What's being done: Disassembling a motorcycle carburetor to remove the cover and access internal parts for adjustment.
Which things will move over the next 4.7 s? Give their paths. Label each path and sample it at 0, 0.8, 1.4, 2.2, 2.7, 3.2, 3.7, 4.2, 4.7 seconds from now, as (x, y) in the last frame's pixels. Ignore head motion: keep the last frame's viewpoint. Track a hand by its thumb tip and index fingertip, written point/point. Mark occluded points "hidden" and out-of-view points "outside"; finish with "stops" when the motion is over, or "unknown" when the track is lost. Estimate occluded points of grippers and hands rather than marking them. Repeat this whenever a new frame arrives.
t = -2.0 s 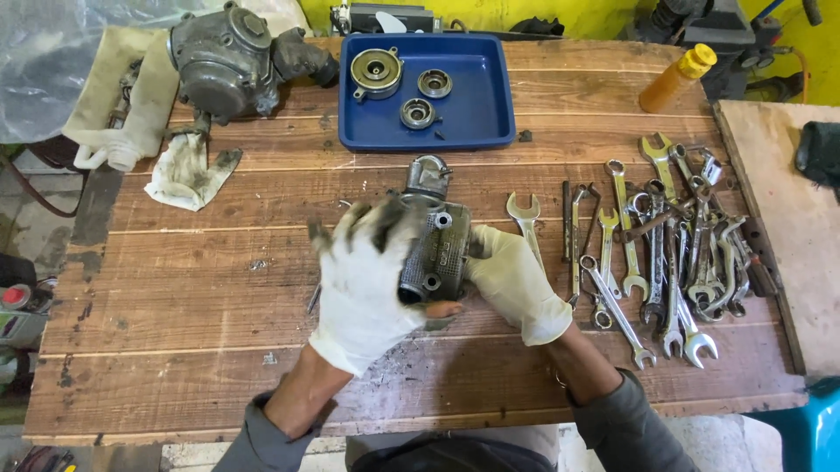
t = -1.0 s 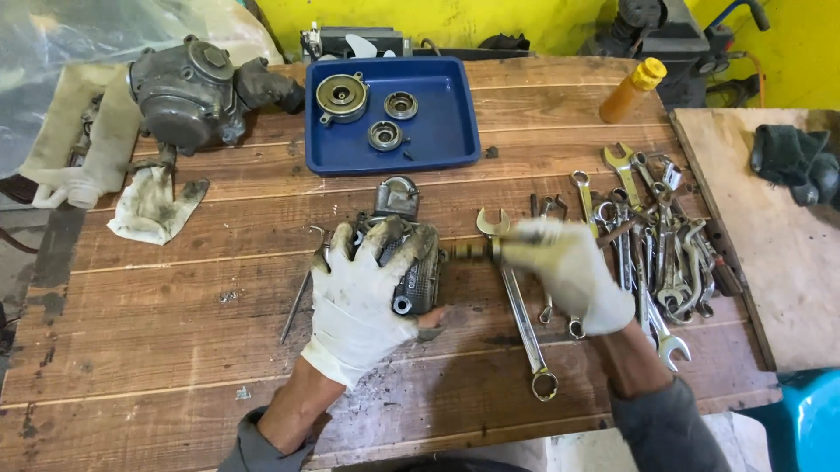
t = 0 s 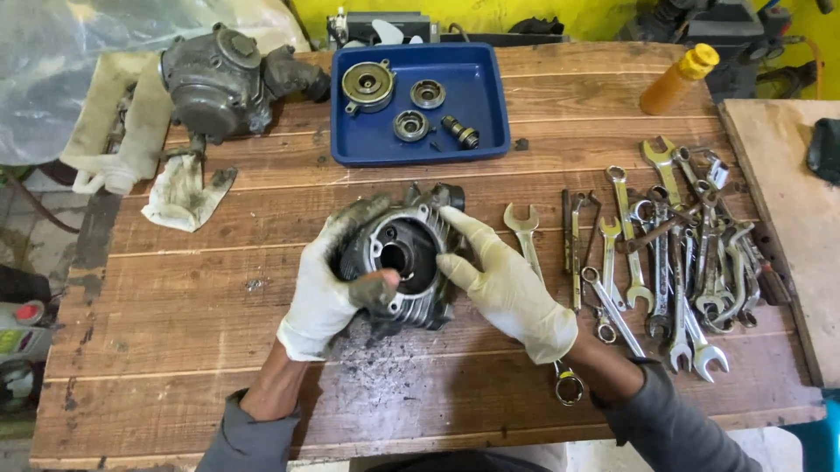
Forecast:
grey metal cylinder head with intake pipe: (400, 266) (430, 279) (429, 293) (442, 288) (455, 282) (449, 311) (473, 298) (450, 290) (399, 270)
left hand: (410, 283)/(384, 205) (465, 289)/(413, 197) (365, 265)/(351, 208) (393, 304)/(398, 289) (396, 289)/(401, 272) (381, 258)/(378, 247) (345, 277)/(376, 240) (395, 331)/(393, 270) (382, 305)/(372, 268)
right hand: (437, 258)/(439, 209) (437, 341)/(474, 253) (438, 348)/(464, 272) (462, 332)/(476, 314) (474, 314)/(486, 298) (492, 309)/(487, 283) (501, 265)/(492, 246) (508, 251)/(486, 225) (487, 263)/(467, 235)

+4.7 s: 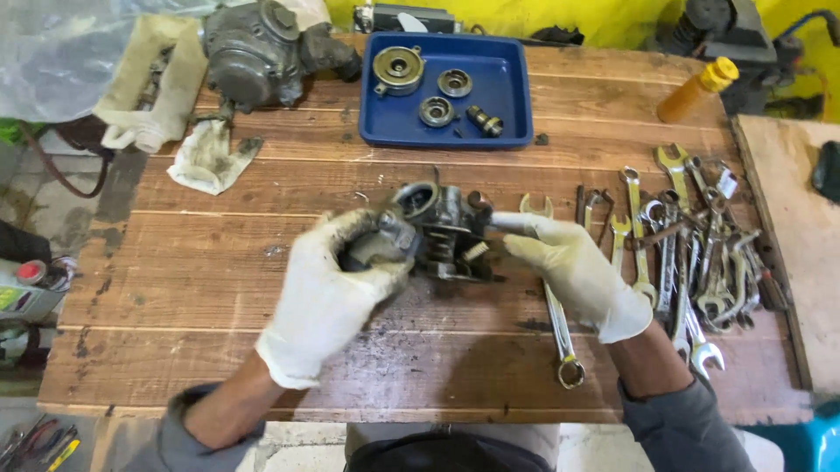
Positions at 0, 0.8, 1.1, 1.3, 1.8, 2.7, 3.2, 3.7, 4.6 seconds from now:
grey metal cylinder head with intake pipe: (427, 236) (466, 220) (464, 217) (480, 219) (482, 217) (485, 223) (504, 233) (507, 231) (510, 226)
slim silver combination wrench: (624, 313) (624, 313) (624, 313) (625, 307) (594, 324) (610, 317) stops
left hand: (408, 268)/(400, 232) (451, 244)/(471, 202) (444, 246)/(460, 193) (460, 255)/(477, 202) (461, 241)/(466, 201) (470, 259)/(471, 214) (484, 268)/(486, 222) (490, 266)/(488, 220) (493, 259)/(489, 213)
right hand: (508, 238)/(489, 213) (407, 407)/(387, 388) (557, 320)/(550, 325) (555, 308)/(559, 287) (594, 315)/(584, 290) (628, 292)/(647, 270) (646, 301)/(663, 278) (658, 294)/(659, 268) (659, 246)/(664, 253)

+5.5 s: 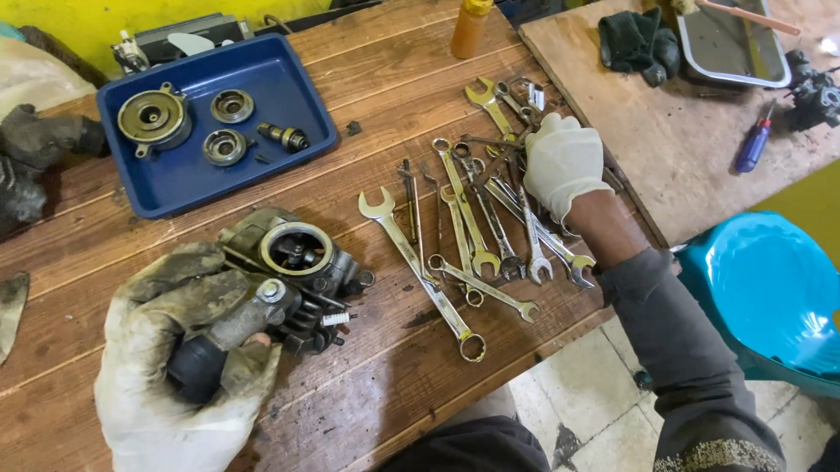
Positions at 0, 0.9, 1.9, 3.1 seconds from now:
grey metal cylinder head with intake pipe: (278, 282) (277, 310) (262, 323) (287, 319)
small dull steel wrench: hidden (506, 146) (395, 317) (456, 258)
left hand: (264, 322)/(229, 290) (286, 367)/(266, 315) (310, 379)/(274, 322) (330, 409)/(313, 350)
right hand: (540, 161)/(539, 154) (555, 101)/(567, 93) (440, 322)/(430, 310) (480, 254)/(467, 256)

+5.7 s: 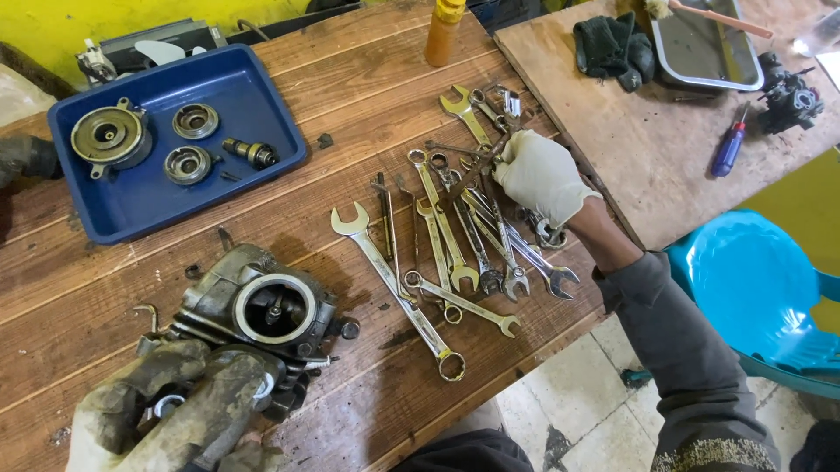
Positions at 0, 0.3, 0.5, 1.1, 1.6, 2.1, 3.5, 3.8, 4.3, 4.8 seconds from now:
grey metal cylinder head with intake pipe: hidden (248, 340) (222, 353) (203, 377) (201, 382) (215, 377) (237, 372) (226, 370) (218, 371) (210, 366)
small shiny combination wrench: hidden (498, 157) (440, 238) (373, 358) (361, 386) (351, 399) (380, 393) (378, 423) (335, 408) (311, 394)
right hand: (499, 170)/(505, 165) (522, 134)/(516, 123) (471, 228)/(455, 228) (400, 352)/(399, 334) (379, 398)/(371, 378) (364, 403)/(321, 361) (321, 407)/(322, 385) (363, 393)/(306, 366) (296, 382)/(283, 378) (277, 389)/(252, 368)

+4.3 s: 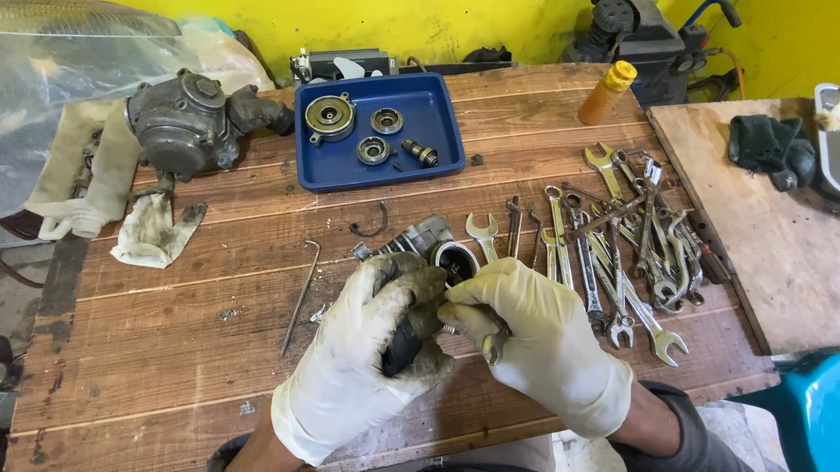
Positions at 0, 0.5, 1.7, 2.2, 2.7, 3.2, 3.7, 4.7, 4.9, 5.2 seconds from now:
small shiny combination wrench: (486, 337) (474, 318) hidden (489, 303) (489, 355) (476, 364) (500, 344) (507, 348) (494, 343) (491, 344)
left hand: (451, 348)/(438, 280) (425, 329)/(425, 268) (430, 325)/(445, 260) (429, 318)/(434, 267) (446, 320)/(439, 272) (446, 326)/(442, 278) (441, 334)/(462, 306) (426, 321)/(432, 275) (442, 322)/(435, 276) (443, 324)/(439, 274)
right hand: (459, 308)/(455, 300) (447, 307)/(441, 282) (475, 298)/(454, 271) (487, 321)/(465, 292) (462, 318)/(472, 342) (449, 318)/(473, 363) (469, 331)/(497, 353) (473, 316)/(485, 352) (459, 312)/(468, 353) (454, 301)/(453, 343)

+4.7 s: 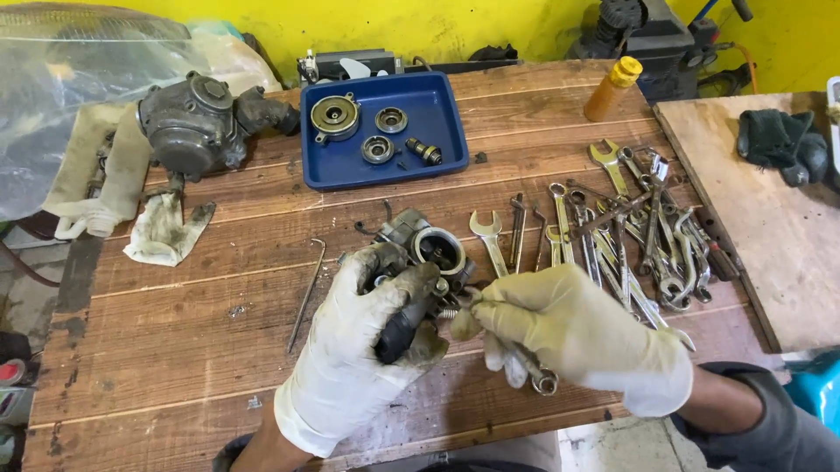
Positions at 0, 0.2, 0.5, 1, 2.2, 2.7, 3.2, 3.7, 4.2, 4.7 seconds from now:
small shiny combination wrench: (509, 344) (496, 339) (493, 340) (480, 315) (466, 312) (506, 272) (491, 347) (467, 354) (481, 294) (503, 263)
left hand: (429, 317)/(433, 270) (443, 317)/(437, 272) (445, 319)/(440, 270) (434, 320)/(450, 282) (445, 333)/(451, 283) (426, 330)/(435, 278) (420, 327)/(427, 275) (435, 329)/(431, 275) (437, 347)/(442, 290) (437, 346)/(433, 284)
right hand: (475, 312)/(487, 347) (461, 308)/(470, 348) (457, 297)/(456, 339) (462, 307)/(476, 342) (506, 315)/(450, 290) (504, 288)/(466, 245) (473, 321)/(464, 325) (450, 319)/(453, 336) (510, 294)/(479, 295) (493, 269)/(482, 281)

